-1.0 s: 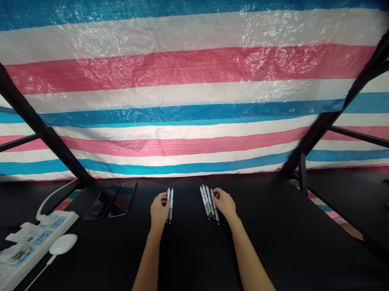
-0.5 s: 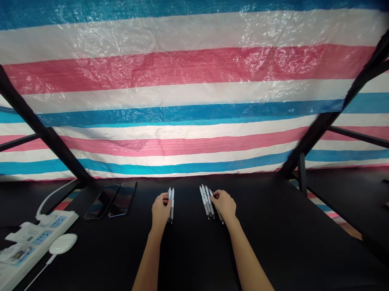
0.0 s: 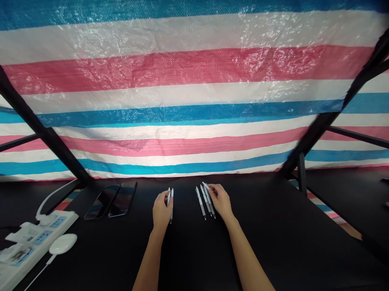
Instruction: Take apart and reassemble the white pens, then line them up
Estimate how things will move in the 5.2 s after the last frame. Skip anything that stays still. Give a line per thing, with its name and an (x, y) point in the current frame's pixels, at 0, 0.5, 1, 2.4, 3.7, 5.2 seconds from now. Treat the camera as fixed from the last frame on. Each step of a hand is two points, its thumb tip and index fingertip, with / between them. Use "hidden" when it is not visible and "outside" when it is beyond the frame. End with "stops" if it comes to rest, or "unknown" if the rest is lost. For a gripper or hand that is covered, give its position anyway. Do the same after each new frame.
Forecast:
white pen with grey grip: (212, 195) (193, 201) (193, 200) (192, 201) (195, 207) (189, 195)
left hand: (171, 197)/(171, 192) (186, 201)/(190, 198) (186, 200)/(188, 198) (183, 199)/(186, 205) (191, 206)/(187, 214) (176, 191)/(171, 208)
right hand: (210, 189)/(206, 186) (194, 199)/(189, 199) (196, 198)/(190, 197) (207, 190)/(207, 190) (203, 197)/(202, 196) (203, 189)/(207, 202)

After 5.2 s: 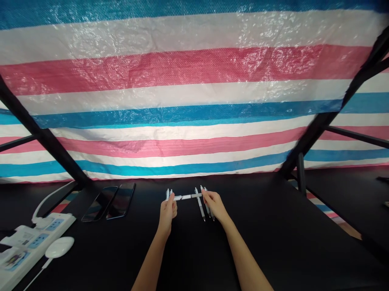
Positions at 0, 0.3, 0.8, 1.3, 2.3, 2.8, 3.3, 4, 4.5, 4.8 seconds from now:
right hand: (202, 190)/(206, 203) (201, 194)/(200, 198) (198, 199)/(197, 197) (196, 203)/(197, 191) (197, 199)/(196, 199) (203, 194)/(200, 193) (203, 195)/(201, 193) (198, 199)/(195, 197) (193, 200)/(190, 198) (193, 199)/(190, 199)

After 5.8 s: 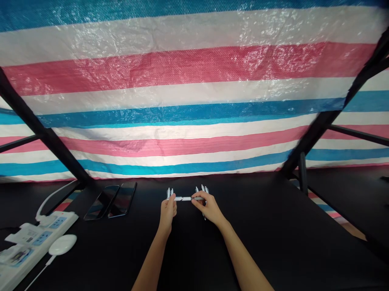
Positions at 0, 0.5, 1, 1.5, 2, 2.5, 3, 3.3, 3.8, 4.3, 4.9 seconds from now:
right hand: (192, 200)/(191, 198) (193, 199)/(192, 198) (193, 198)/(192, 201) (191, 202)/(192, 202) (190, 202)/(192, 201) (194, 199)/(194, 197) (197, 197)/(197, 198) (198, 194)/(197, 202) (196, 198)/(197, 199) (197, 198)/(196, 196) (196, 196)/(203, 206)

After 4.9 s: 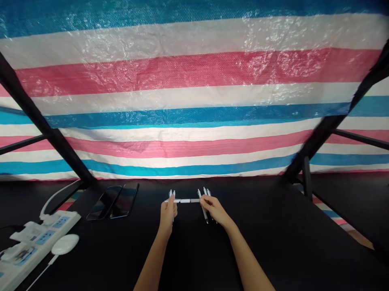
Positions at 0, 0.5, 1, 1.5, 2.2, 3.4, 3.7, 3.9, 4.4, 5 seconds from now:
white pen with grey grip: (185, 200) (181, 202) (180, 205) (184, 211) (183, 213) (164, 204) (167, 205) (166, 205) (169, 206) (170, 205)
white pen with grey grip: (203, 206) (203, 206) (203, 206) (203, 206) (203, 206) (203, 206) (203, 206) (203, 206) (203, 206) (199, 198)
left hand: (176, 193)/(170, 208) (173, 192)/(168, 209) (179, 194)/(166, 184) (183, 197)/(178, 187) (184, 199)/(179, 187) (168, 200)/(166, 196) (171, 200)/(168, 197) (171, 200)/(169, 196) (174, 201)/(171, 196) (176, 198)/(174, 192)
right hand: (199, 198)/(205, 208) (196, 202)/(202, 214) (186, 216)/(190, 228) (216, 185)/(212, 195) (221, 185)/(220, 192) (220, 186)/(220, 192) (220, 186)/(220, 192) (220, 185)/(219, 193) (201, 199)/(205, 205) (200, 199)/(200, 202)

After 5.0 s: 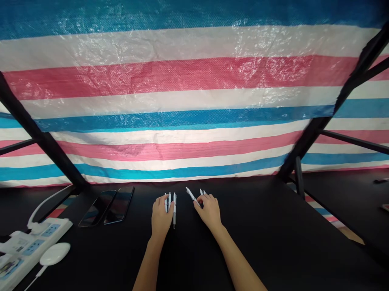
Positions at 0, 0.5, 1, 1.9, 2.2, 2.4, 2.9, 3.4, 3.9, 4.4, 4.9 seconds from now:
white pen with grey grip: (195, 200) (190, 205) (190, 202) (185, 202) (186, 203) (184, 201) (185, 201) (186, 202) (182, 202) (177, 200) (178, 201)
left hand: (172, 201)/(170, 195) (177, 201)/(181, 199) (179, 203)/(179, 196) (171, 197)/(169, 211) (171, 197)/(170, 211) (170, 197)/(169, 209) (170, 197)/(169, 209) (171, 197)/(170, 210) (167, 197)/(166, 210) (161, 197)/(160, 210) (162, 197)/(161, 210)
right hand: (196, 201)/(197, 204) (193, 200)/(190, 206) (197, 194)/(200, 209) (194, 201)/(194, 202) (198, 196)/(194, 194) (194, 204)/(193, 196) (194, 205)/(195, 198) (193, 205)/(192, 196) (196, 201)/(194, 201) (200, 199)/(198, 197) (200, 200)/(198, 197)

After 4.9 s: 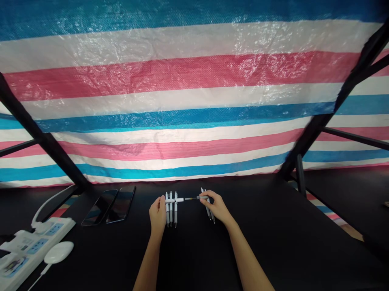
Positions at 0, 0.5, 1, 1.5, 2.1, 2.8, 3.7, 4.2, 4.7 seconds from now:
white pen with grey grip: (179, 200) (185, 201) (188, 201) (187, 201) stops
left hand: (164, 196)/(162, 209) (171, 196)/(168, 209) (174, 197)/(172, 209) (174, 196)/(172, 209) (171, 195)/(170, 207) stops
right hand: (201, 198)/(199, 196) (196, 201)/(194, 200) (195, 201)/(193, 201) (196, 199)/(194, 197) (198, 198)/(197, 197) (198, 198)/(199, 204) (197, 201)/(196, 200) (197, 199)/(197, 202) (198, 198)/(203, 212)

